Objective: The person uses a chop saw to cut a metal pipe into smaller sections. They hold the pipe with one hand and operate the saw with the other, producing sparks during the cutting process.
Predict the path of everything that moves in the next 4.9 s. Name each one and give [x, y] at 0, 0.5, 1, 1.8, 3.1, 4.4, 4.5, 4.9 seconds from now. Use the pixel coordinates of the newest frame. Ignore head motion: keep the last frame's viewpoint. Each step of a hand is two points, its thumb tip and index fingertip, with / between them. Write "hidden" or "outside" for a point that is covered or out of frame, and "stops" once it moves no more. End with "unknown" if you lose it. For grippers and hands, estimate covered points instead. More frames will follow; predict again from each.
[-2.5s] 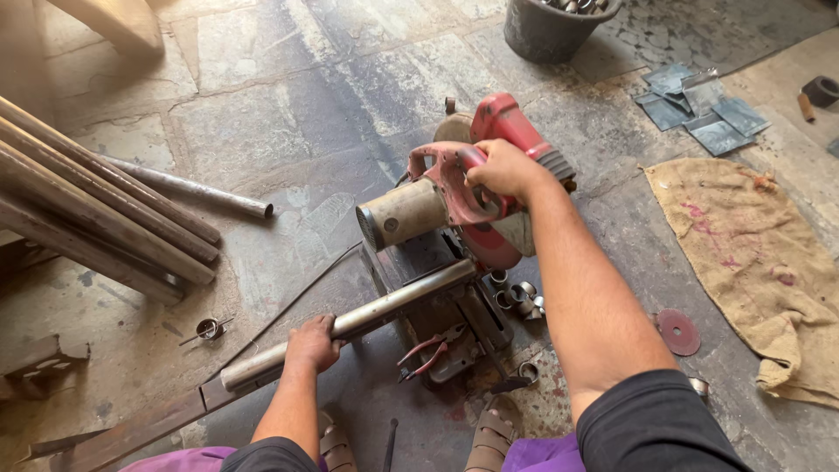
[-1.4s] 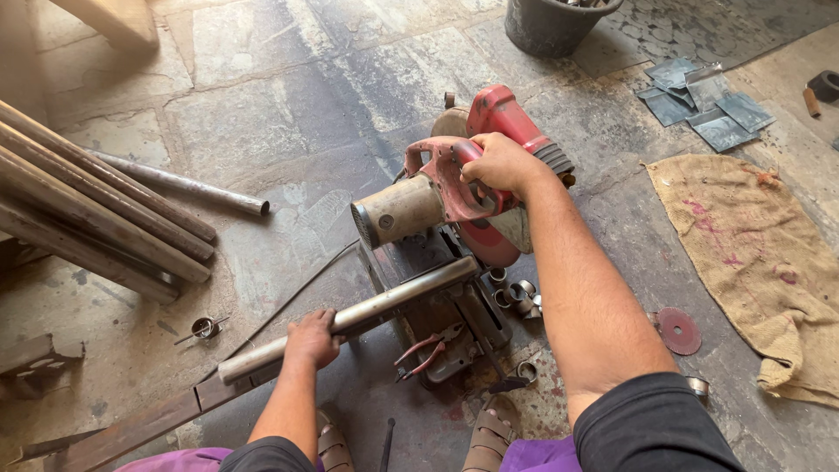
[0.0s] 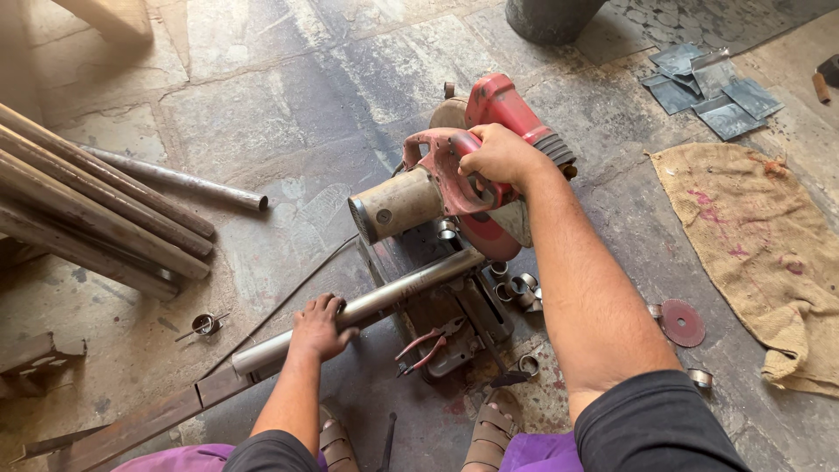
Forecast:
silver metal pipe: [358, 309] [362, 311] [322, 314] [353, 317] [354, 313] stops
red chop saw: [458, 181] [457, 177] [454, 169] [452, 170] [454, 195] stops
left hand: [353, 334]/[338, 301] [345, 336]/[345, 304] [310, 338]/[305, 309] [334, 339]/[336, 315] [351, 328]/[344, 300] stops
right hand: [466, 172]/[457, 154] [464, 166]/[458, 152] [457, 151]/[450, 140] [456, 154]/[450, 143] [471, 193]/[464, 169] [475, 198]/[468, 168] stops

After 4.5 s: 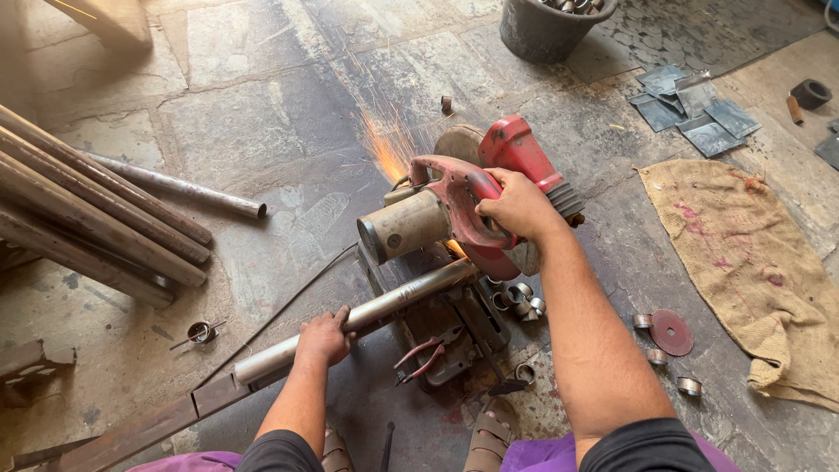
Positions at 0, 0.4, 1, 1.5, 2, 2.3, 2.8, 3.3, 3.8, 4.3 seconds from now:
right hand: [480, 210]/[473, 182] [481, 212]/[476, 183] [482, 214]/[477, 182] [483, 217]/[477, 186] [483, 220]/[478, 187] [484, 222]/[478, 189] [485, 227]/[479, 193] [486, 233]/[481, 196] [488, 238]/[484, 200] [490, 244]/[486, 207]

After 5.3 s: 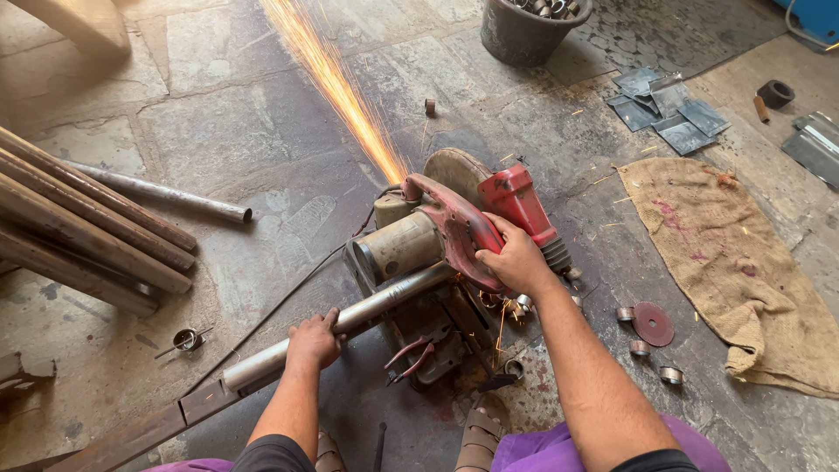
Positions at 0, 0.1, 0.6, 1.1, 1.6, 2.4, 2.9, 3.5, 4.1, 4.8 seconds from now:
silver metal pipe: [343, 323] [343, 323] [342, 322] [341, 322] [341, 322] [343, 322] [343, 321] [345, 320] [349, 312] [299, 320]
red chop saw: [455, 229] [455, 230] [456, 231] [457, 233] [458, 233] [458, 233] [460, 237] [448, 193] [443, 190] [442, 189]
left hand: [342, 335]/[334, 308] [342, 336]/[334, 309] [343, 336]/[334, 307] [343, 336]/[335, 307] [343, 337]/[335, 307] [343, 338]/[337, 307] [345, 337]/[338, 305] [339, 338]/[327, 311] [341, 331]/[332, 304] [298, 340]/[282, 312]
right hand: [480, 256]/[480, 219] [478, 256]/[479, 218] [480, 260]/[481, 220] [480, 263]/[481, 224] [481, 264]/[483, 223] [483, 265]/[486, 226] [488, 271]/[490, 233] [455, 178]/[448, 161] stops

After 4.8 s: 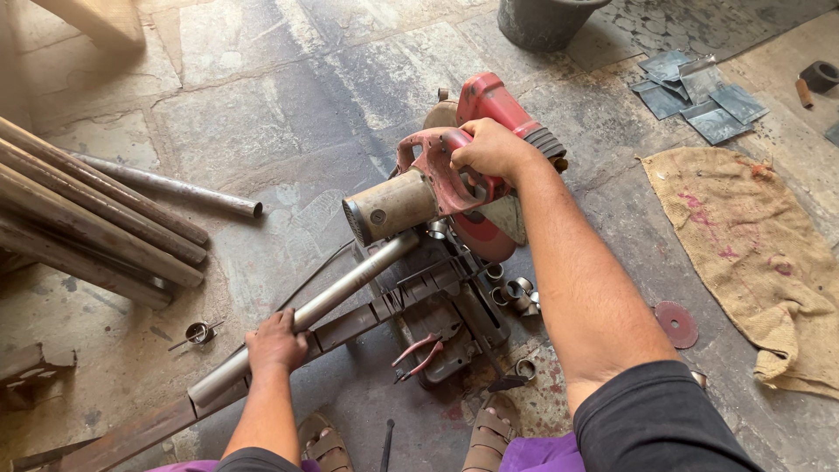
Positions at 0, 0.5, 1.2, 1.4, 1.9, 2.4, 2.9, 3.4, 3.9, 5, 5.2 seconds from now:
silver metal pipe: [305, 316] [344, 293] [360, 312] stops
red chop saw: [450, 181] [449, 181] [450, 181] [450, 180] [451, 182] [451, 183] [451, 192] [453, 195] stops
left hand: [304, 336]/[289, 307] [348, 308]/[336, 280] [351, 334]/[347, 300] [347, 335]/[341, 302] [350, 335]/[333, 308] [354, 331]/[339, 308] stops
right hand: [457, 167]/[450, 151] [457, 167]/[450, 153] [457, 167]/[449, 151] [458, 167]/[450, 153] [458, 168]/[449, 153] [460, 169]/[451, 153] [466, 188]/[459, 165] [466, 195]/[461, 166] [468, 197]/[463, 167] stops

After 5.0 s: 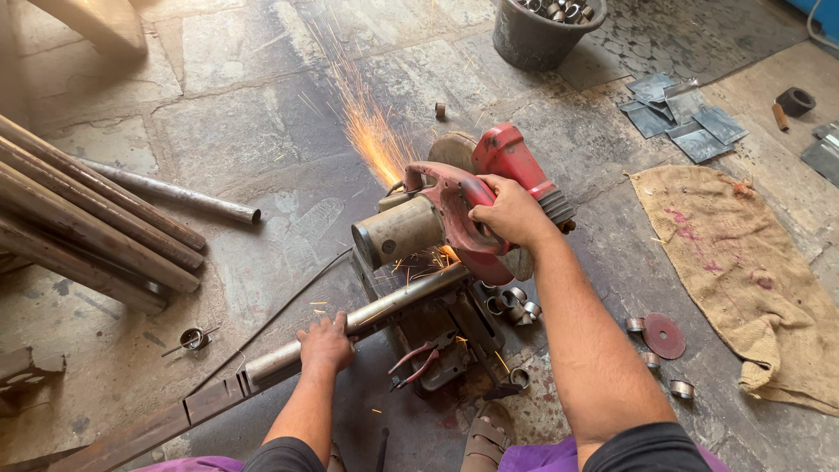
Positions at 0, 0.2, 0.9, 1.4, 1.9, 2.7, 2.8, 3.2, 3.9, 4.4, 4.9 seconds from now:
red chop saw: [458, 214] [457, 214] [457, 215] [457, 218] [457, 220] [460, 224] [460, 224] [461, 226] stops
right hand: [472, 215]/[469, 184] [473, 216]/[469, 187] [475, 220]/[469, 190] [474, 224]/[468, 193] [476, 230]/[472, 198] [480, 240]/[476, 205] [480, 241]/[476, 205] [482, 246]/[480, 209] [485, 254]/[486, 216] [486, 259]/[488, 219] [488, 262]/[491, 223]

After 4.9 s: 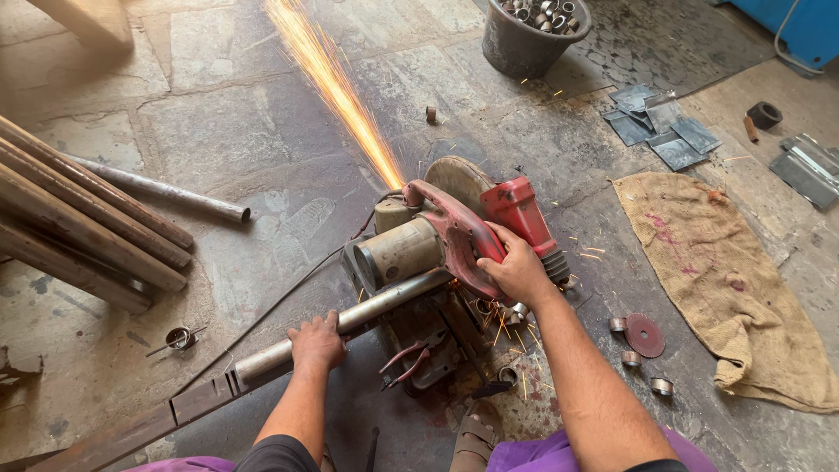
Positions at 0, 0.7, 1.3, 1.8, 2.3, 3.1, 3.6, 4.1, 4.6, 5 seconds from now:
silver metal pipe: [345, 321] [345, 321] [344, 322] [343, 322] [343, 323] [342, 315] [392, 331] [347, 315] [358, 316] [353, 316]
red chop saw: [455, 233] [457, 235] [456, 235] [457, 237] [457, 240] [441, 192] stops
left hand: [345, 337]/[333, 315] [339, 338]/[333, 315] [336, 340]/[333, 316] [338, 339]/[333, 318] [342, 341]/[332, 315] [327, 336]/[318, 309] [362, 347]/[365, 323] [328, 339]/[327, 309] [347, 342]/[339, 310] [335, 342]/[317, 325]
right hand: [479, 264]/[482, 224] [480, 266]/[483, 228] [479, 267]/[482, 229] [481, 269]/[484, 231] [482, 274]/[487, 235] [445, 172]/[441, 154] [448, 173]/[441, 159] [446, 176]/[437, 161] stops

